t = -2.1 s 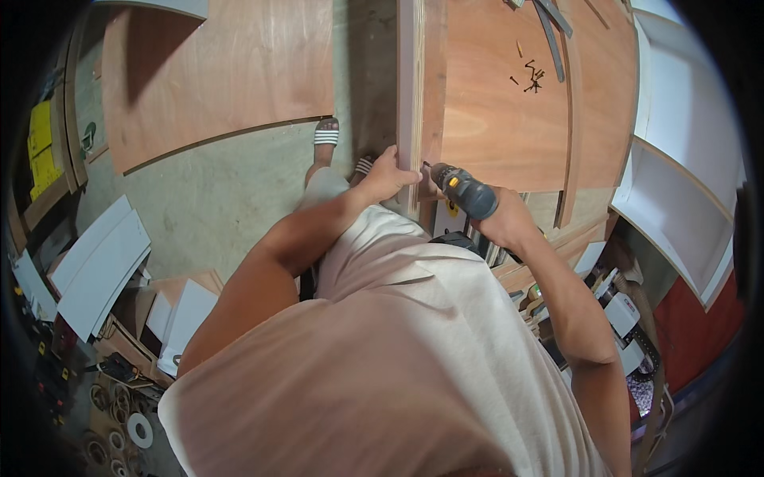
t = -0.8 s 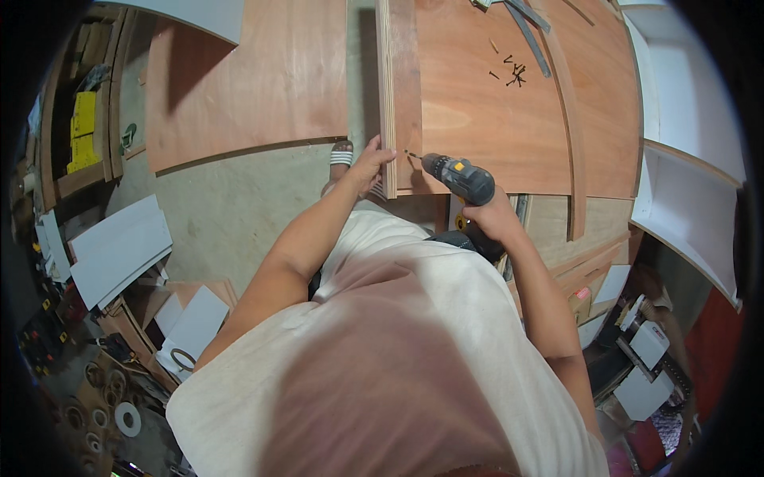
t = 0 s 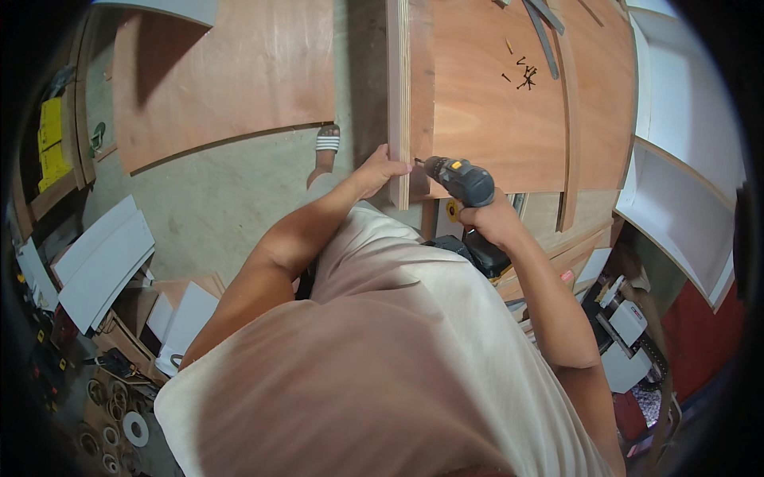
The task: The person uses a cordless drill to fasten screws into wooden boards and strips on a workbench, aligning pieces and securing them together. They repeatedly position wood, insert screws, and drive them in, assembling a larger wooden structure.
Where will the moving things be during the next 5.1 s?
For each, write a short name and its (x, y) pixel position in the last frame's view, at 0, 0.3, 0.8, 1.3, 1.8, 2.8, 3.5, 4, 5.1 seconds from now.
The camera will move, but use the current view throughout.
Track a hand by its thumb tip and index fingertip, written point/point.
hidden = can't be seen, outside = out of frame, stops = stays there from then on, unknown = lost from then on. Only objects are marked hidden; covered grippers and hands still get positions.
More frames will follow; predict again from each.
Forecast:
cordless drill: (467, 185) (452, 178) (456, 180) (535, 236) (564, 219) (545, 177) stops
L-shaped plywood strip assembly: (407, 81) (407, 81) (407, 81) (407, 81) (407, 81) (407, 81) (407, 81) (407, 81) (347, 41)
black screw: hidden hidden hidden hidden hidden hidden hidden (435, 92) (362, 84)
left hand: (409, 166)/(404, 151) (409, 173)/(407, 157) (404, 170)/(403, 158) (419, 168)/(417, 117) (410, 153)/(377, 131) (356, 157)/(347, 141) (216, 122)/(215, 121) (431, 85)/(424, 92) (364, 81)/(358, 85)
right hand: (462, 213)/(462, 205) (454, 217)/(460, 208) (461, 223)/(465, 209) (516, 263)/(512, 236) (526, 184)/(540, 172) (506, 156)/(521, 167) (499, 80)/(502, 74) (444, 99)/(446, 95) (404, 186)/(413, 185)

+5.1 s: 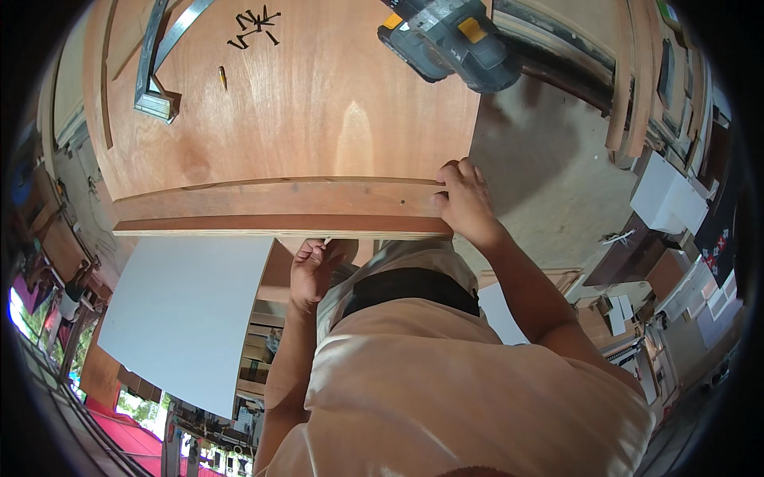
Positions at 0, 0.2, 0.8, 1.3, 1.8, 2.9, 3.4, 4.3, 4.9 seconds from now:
cordless drill: (454, 38) (454, 38) (437, 29) (204, 427) (174, 426) (98, 292) (101, 250) stops
L-shaped plywood strip assembly: (284, 210) (207, 186) stops
black screw: (320, 247) (319, 254) (276, 288) (164, 364) (137, 382) (121, 224) (127, 215) (123, 218) (130, 210)
left hand: (317, 248)/(321, 249) (314, 254)/(318, 256) (286, 273)/(290, 275) (166, 329)/(165, 329) (136, 353)/(133, 355) (140, 198)/(137, 189) (153, 187)/(150, 181) (151, 193)/(149, 188) (155, 187)/(157, 177)
right hand: (440, 195)/(445, 177) (442, 181)/(452, 165) (439, 32)/(438, 14) (249, 374)/(228, 363) (208, 385)/(190, 386) (118, 278)/(113, 259) (115, 253)/(117, 238) (109, 254)/(113, 238) (108, 256)/(112, 238)

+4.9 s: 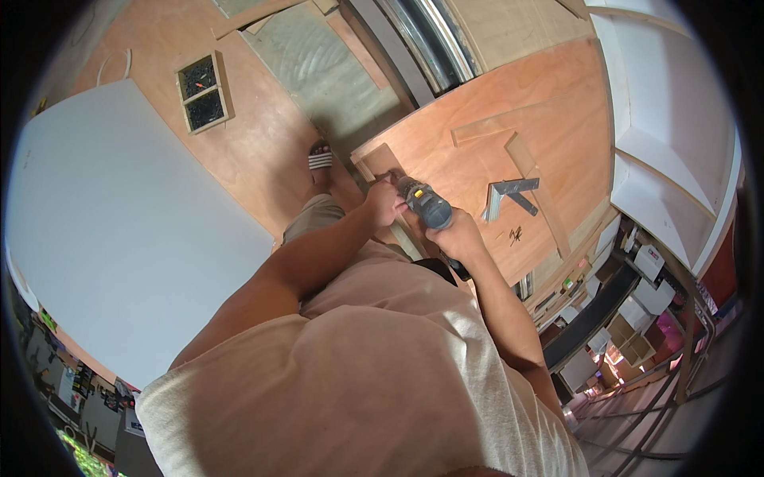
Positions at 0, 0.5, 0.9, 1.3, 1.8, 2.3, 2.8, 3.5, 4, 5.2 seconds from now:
cordless drill: (429, 206) (429, 202) (428, 201) (427, 198) (421, 199) (486, 195) (501, 195) (495, 199) stops
L-shaped plywood strip assembly: (413, 234) (413, 234) (413, 234) (413, 234) (413, 234) (411, 216) (411, 213) (422, 214) stops
left hand: (396, 181)/(401, 175) (398, 182)/(403, 173) (386, 183)/(396, 183) (377, 189)/(374, 190) (386, 182)/(383, 182) (382, 178)/(381, 176) (378, 172)/(378, 172) (390, 169)/(388, 170) (394, 166)/(389, 166) (397, 169)/(389, 171)
right hand: (431, 231)/(434, 218) (431, 228)/(437, 218) (428, 222)/(437, 218) (434, 223)/(439, 217) (428, 221)/(434, 211) (469, 198)/(478, 187) (479, 186)/(493, 175) (416, 185)/(425, 169) (412, 185)/(416, 170) (411, 188)/(417, 171)

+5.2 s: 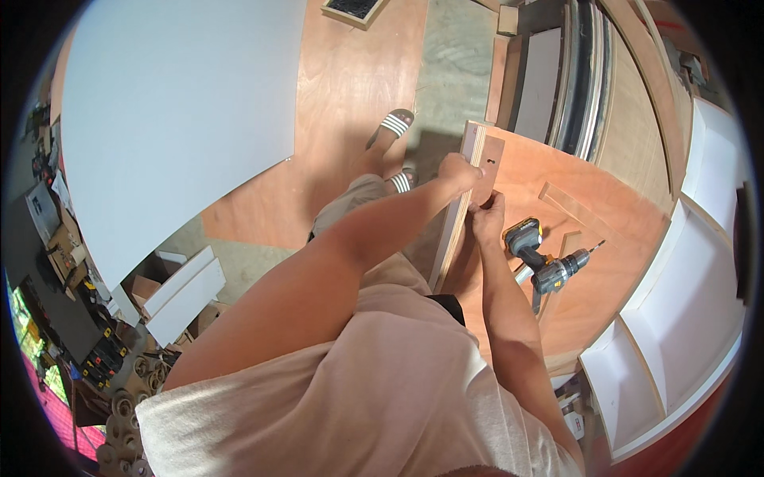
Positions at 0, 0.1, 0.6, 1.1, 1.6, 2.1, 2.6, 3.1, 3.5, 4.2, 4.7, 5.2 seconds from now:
cordless drill: (546, 262) (546, 262) (546, 262) (546, 262) (546, 262) (546, 262) (546, 262) (546, 262) (546, 262) (556, 270) (530, 229) (527, 220)
L-shaped plywood strip assembly: (456, 236) (456, 235) (457, 235) (459, 247) (464, 248) (464, 246) (464, 247) (463, 249) (462, 251) (463, 240) stops
left hand: (482, 173)/(469, 170) (482, 173)/(469, 171) (477, 173)/(468, 169) (469, 169)/(460, 162) (463, 166)/(458, 162) (462, 168)/(458, 163) (463, 167)/(457, 163) (464, 167)/(461, 165) (461, 166)/(458, 163) (453, 165)/(449, 163) (464, 169)/(457, 164) (466, 171)/(458, 164)
right hand: (469, 203)/(484, 194) (469, 203)/(485, 194) (469, 204)/(484, 194) (466, 201)/(483, 194) (466, 200)/(483, 194) (465, 200)/(482, 194) (468, 201)/(482, 195) (466, 201)/(484, 194) (468, 210)/(484, 206) (537, 258)/(544, 255) (509, 250)/(510, 245) (508, 243)/(509, 237)

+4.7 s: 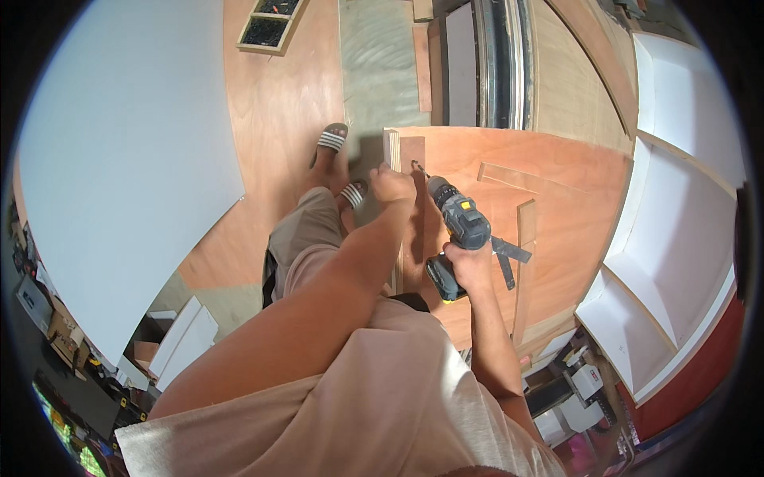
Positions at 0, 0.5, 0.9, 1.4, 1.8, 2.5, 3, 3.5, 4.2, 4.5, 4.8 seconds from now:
cordless drill: (461, 222) (458, 213) (456, 188) (459, 195) (459, 203) (460, 200) (450, 198) (435, 200) stops
L-shaped plywood strip assembly: (411, 244) (411, 243) (407, 239) (405, 219) stops
left hand: (396, 172)/(388, 169) (398, 174)/(389, 169) (402, 172)/(391, 170) (383, 157)/(390, 174) (388, 163)/(388, 164) (390, 167)/(391, 168) (381, 166)/(384, 167) (376, 170)/(380, 166) (380, 168)/(382, 168) stops
right hand: (450, 245)/(450, 239) (448, 237)/(449, 230) (453, 216)/(457, 206) (456, 224)/(462, 216) (454, 228)/(462, 220) (454, 227)/(462, 220) (447, 219)/(455, 214) (440, 225)/(449, 214) (441, 225)/(451, 212) (442, 228)/(450, 219) (443, 222)/(452, 210)

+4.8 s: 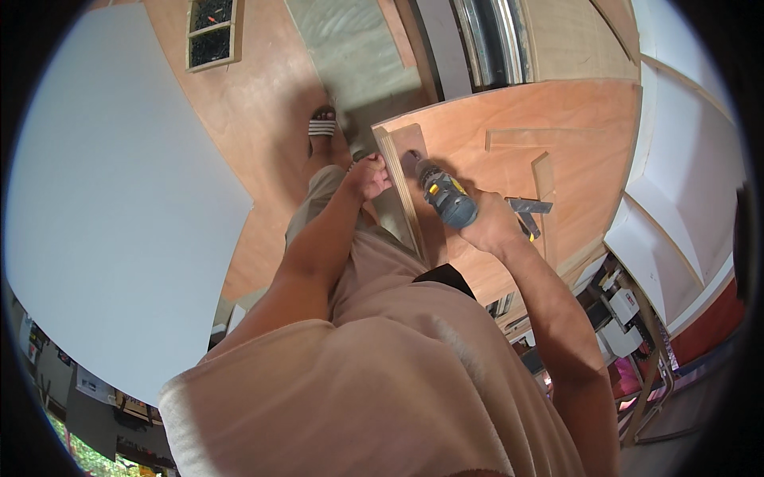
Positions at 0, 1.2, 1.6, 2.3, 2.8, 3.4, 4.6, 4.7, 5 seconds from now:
cordless drill: (450, 199) (458, 192) (463, 185) (530, 333) (485, 387) (439, 409) (483, 408) (482, 411) (479, 414)
left hand: (383, 154)/(385, 154) (370, 128)/(398, 128) (363, 126)/(397, 130) (549, 317)/(554, 298) (517, 423)/(525, 411) (464, 450)/(471, 442) (512, 434)/(514, 419) (510, 436)/(512, 423) (500, 441)/(504, 431)
right hand: (459, 216)/(466, 197) (459, 214)/(464, 202) (465, 213)/(469, 198) (497, 327)/(509, 310) (460, 349)/(478, 339) (429, 367)/(436, 358) (483, 385)/(488, 377) stops

